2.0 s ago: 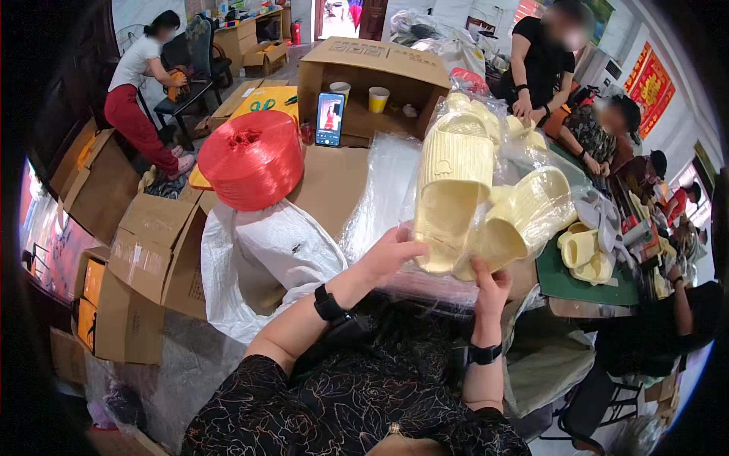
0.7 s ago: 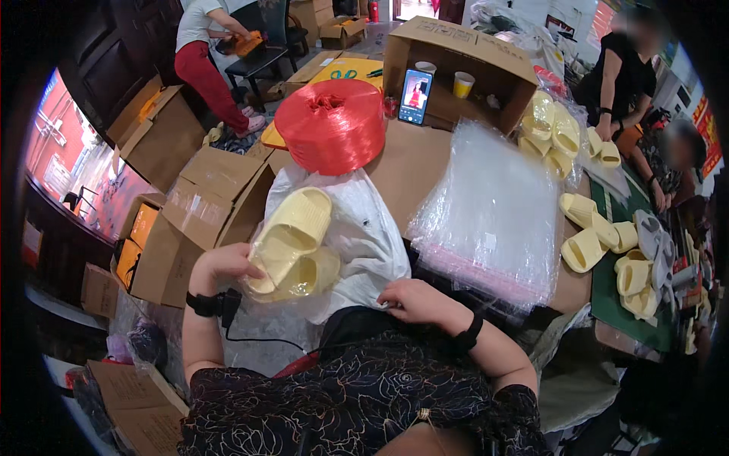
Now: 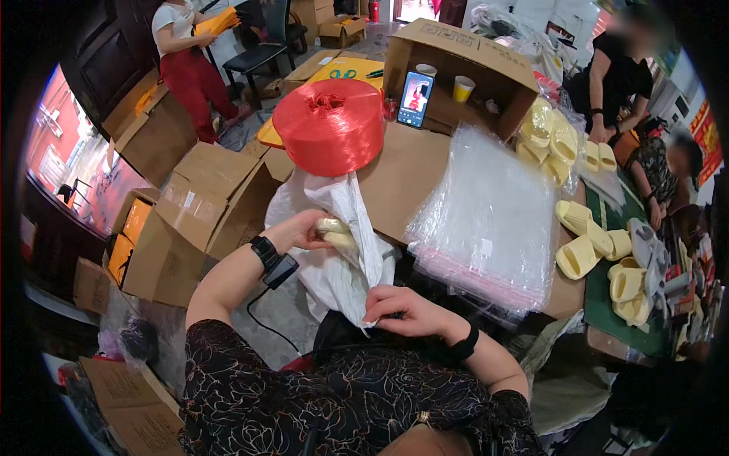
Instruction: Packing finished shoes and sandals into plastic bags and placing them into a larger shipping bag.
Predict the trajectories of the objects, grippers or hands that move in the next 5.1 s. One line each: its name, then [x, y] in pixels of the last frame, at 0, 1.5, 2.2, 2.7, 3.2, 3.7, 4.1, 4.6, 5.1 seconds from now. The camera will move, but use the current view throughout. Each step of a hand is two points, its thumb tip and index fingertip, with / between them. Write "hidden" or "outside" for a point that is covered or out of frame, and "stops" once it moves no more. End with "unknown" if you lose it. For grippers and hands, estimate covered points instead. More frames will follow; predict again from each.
white woven sack: [336, 260] [335, 230] stops
yellow slipper: [581, 255] [577, 255] [592, 229] [469, 240] [470, 247] [478, 244] [545, 258] [553, 304] [550, 304]
yellow slipper: [581, 222] [581, 222] [581, 222] [581, 222] [519, 243] [511, 233] [567, 272] [571, 296] [568, 296]
left hand: [329, 220]/[339, 227] [467, 278]/[487, 253] [455, 263]/[471, 243] [459, 262]/[473, 240] [459, 259]/[475, 238] [456, 261]/[467, 239] [454, 268]/[469, 245] [462, 282]/[479, 250] [469, 282]/[483, 256]
right hand: [378, 326]/[368, 323] [575, 251]/[590, 242] [608, 233]/[604, 231] [474, 245]/[475, 227] [489, 256]/[515, 245] [490, 241]/[501, 245] [554, 262]/[557, 274] [563, 306]/[563, 308] [560, 307]/[558, 310]

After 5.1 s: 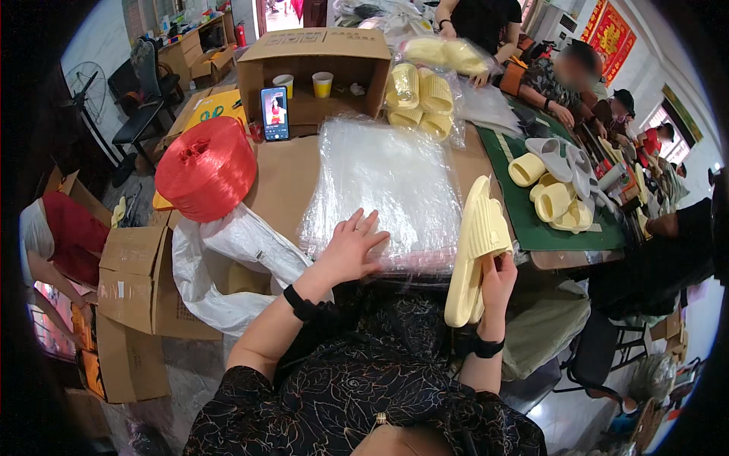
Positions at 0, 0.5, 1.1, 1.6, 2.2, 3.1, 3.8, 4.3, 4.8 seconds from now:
yellow slipper: [470, 251] [454, 254] [417, 271] [469, 254] [399, 283] [389, 271] [373, 178] [358, 170] [358, 170]
yellow slipper: [497, 234] [496, 230] [460, 246] [512, 238] [441, 242] [434, 236] [419, 176] [397, 169] [397, 169]
left hand: [382, 264]/[386, 234] [374, 222]/[381, 218] [373, 216]/[380, 213] [382, 254]/[384, 230] [372, 214]/[378, 211] [375, 227]/[385, 215] [395, 269]/[414, 260] [349, 232]/[348, 211] [342, 228]/[336, 237]
right hand: [485, 249]/[486, 252] [472, 256]/[481, 245] [441, 273]/[451, 267] [490, 259]/[499, 268] [431, 286]/[438, 271] [403, 260]/[414, 255] [392, 182]/[403, 180] [382, 216]/[390, 190] [458, 223]/[461, 221]

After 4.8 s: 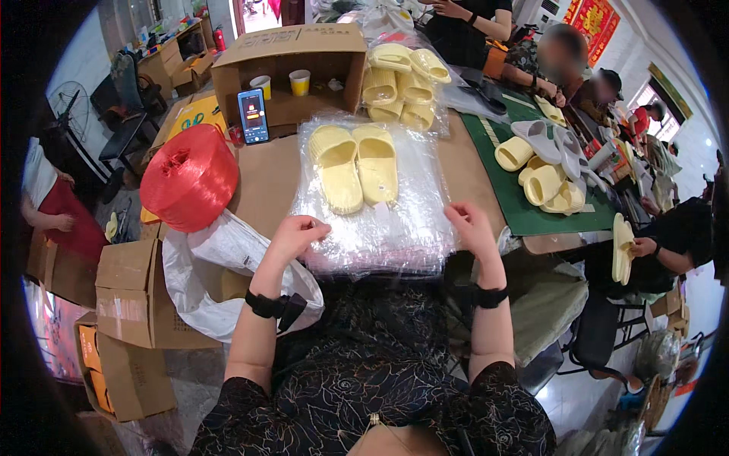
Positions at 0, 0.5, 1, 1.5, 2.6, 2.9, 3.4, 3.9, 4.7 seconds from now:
yellow slipper: [337, 169] [335, 163] [340, 175] [340, 175] [340, 175] [340, 175] [332, 186] [332, 168] [338, 185]
clear plastic bag: [371, 194] [370, 191] [368, 196] [366, 183] [364, 175] [364, 175] [355, 184] [356, 172] [349, 192]
left hand: [326, 227]/[321, 236] [299, 211]/[305, 209] [303, 237]/[306, 224] [348, 255]/[355, 226] [326, 218]/[311, 219] [328, 217]/[316, 205] [320, 203]/[329, 204] [332, 222]/[327, 198] [346, 242]/[346, 210]
right hand: [444, 213]/[448, 210] [448, 201]/[443, 199] [444, 224]/[443, 213] [370, 256]/[368, 224] [402, 225]/[399, 226] [409, 200]/[401, 213] [391, 210]/[382, 208] [414, 199]/[389, 202] [357, 244]/[346, 254]

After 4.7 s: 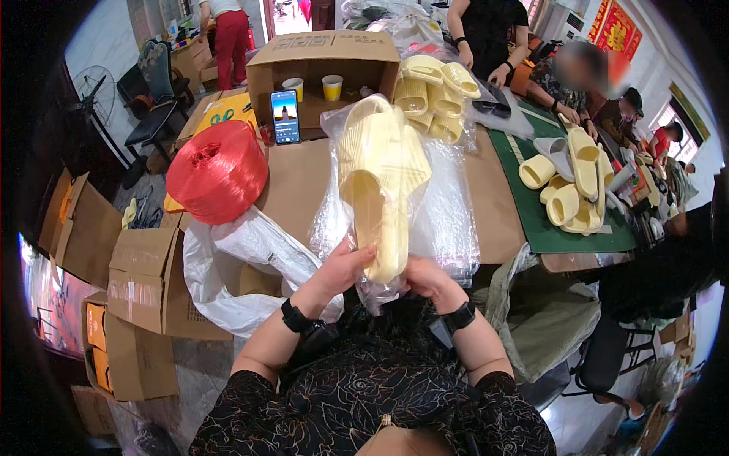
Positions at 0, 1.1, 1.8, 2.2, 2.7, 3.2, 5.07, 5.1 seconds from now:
white woven sack: [247, 271] [256, 294] [252, 288] [251, 276] stops
yellow slipper: [563, 204] [563, 204] [563, 204] [563, 204] [568, 202] [566, 196] [484, 213] [484, 213]
yellow slipper: [538, 171] [538, 171] [538, 171] [538, 171] [538, 171] [538, 171] [507, 185] [503, 186]
left hand: [374, 247]/[375, 216] [249, 275]/[251, 270] [269, 298]/[264, 301] [309, 254]/[309, 227] [380, 264]/[384, 233] [384, 269]/[386, 236] [387, 267]/[389, 234] unknown
right hand: [384, 251]/[372, 260] [326, 351]/[308, 345] [328, 348]/[306, 337] [366, 305]/[350, 289] [537, 209]/[556, 206] [552, 208]/[561, 205] [510, 201]/[515, 200] [504, 206]/[510, 201]

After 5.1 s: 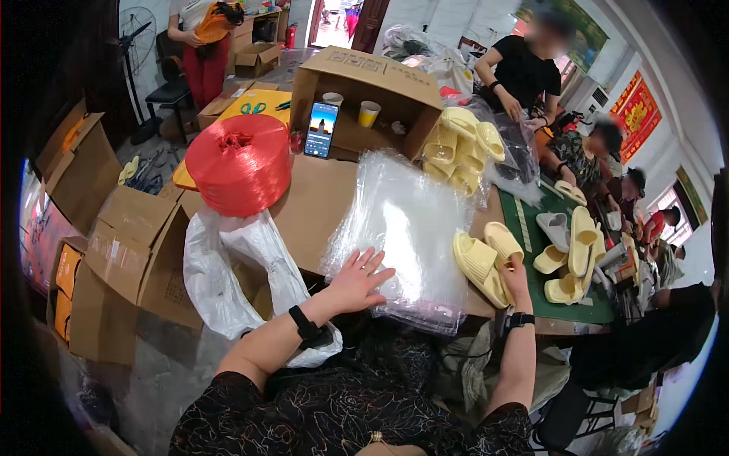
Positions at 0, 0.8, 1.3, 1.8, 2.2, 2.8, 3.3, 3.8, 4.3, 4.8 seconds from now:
yellow slipper: [480, 268] [494, 235] [387, 248] [470, 269] [494, 304] [421, 317] [397, 233] [399, 226] stops
yellow slipper: [503, 246] [517, 226] [426, 234] [500, 269] [517, 289] [462, 292] [436, 236] [437, 226] [437, 244] [437, 244]
clear plastic bag: [404, 234] [404, 234] [404, 234] [404, 234] [412, 236] [412, 227] [415, 239] [410, 241] [410, 241] [411, 249]
right hand: [500, 265]/[506, 261] [510, 237]/[513, 245] [406, 242]/[416, 247] [485, 269]/[487, 280] [506, 303]/[502, 303] [436, 316]/[445, 320] [415, 244]/[413, 250] [407, 233]/[424, 219] [461, 313]/[462, 301] [450, 319]/[447, 310]

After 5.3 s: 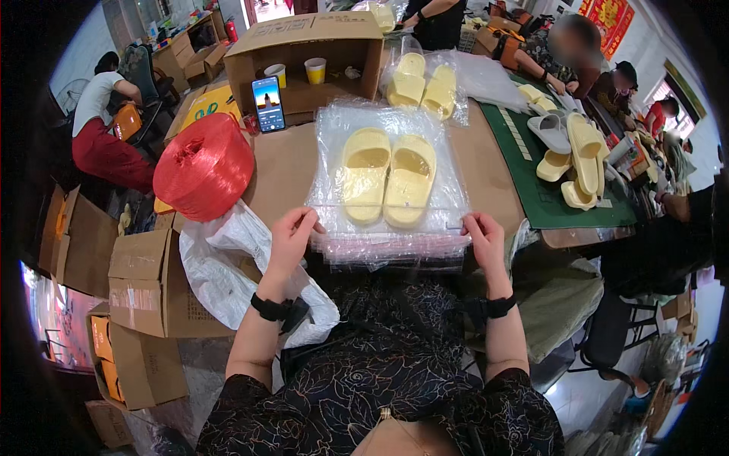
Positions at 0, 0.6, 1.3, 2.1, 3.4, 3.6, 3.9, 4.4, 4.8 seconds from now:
yellow slipper: [364, 176] [364, 176] [364, 176] [365, 173] [377, 162] [392, 159] [427, 183] [420, 179] [405, 191]
yellow slipper: [410, 181] [410, 181] [410, 181] [409, 177] [421, 166] [440, 157] [472, 172] [476, 172] [451, 189]
clear plastic bag: [390, 182] [385, 177] [385, 174] [387, 170] [399, 165] [415, 158] [436, 182] [444, 178] [424, 190]
left hand: [314, 216]/[319, 220] [355, 220]/[366, 199] [367, 227]/[369, 198] [351, 207]/[331, 187] [374, 201]/[378, 183] [382, 213]/[394, 180] [395, 244]/[411, 204] [401, 225]/[418, 216] [398, 249]/[411, 230]
right hand: [467, 219]/[462, 220] [458, 208]/[461, 211] [404, 221]/[416, 193] [407, 218]/[419, 193] [419, 217]/[444, 185] [441, 209]/[462, 183] [454, 206]/[445, 197] [472, 207]/[439, 194] [431, 212]/[414, 206]

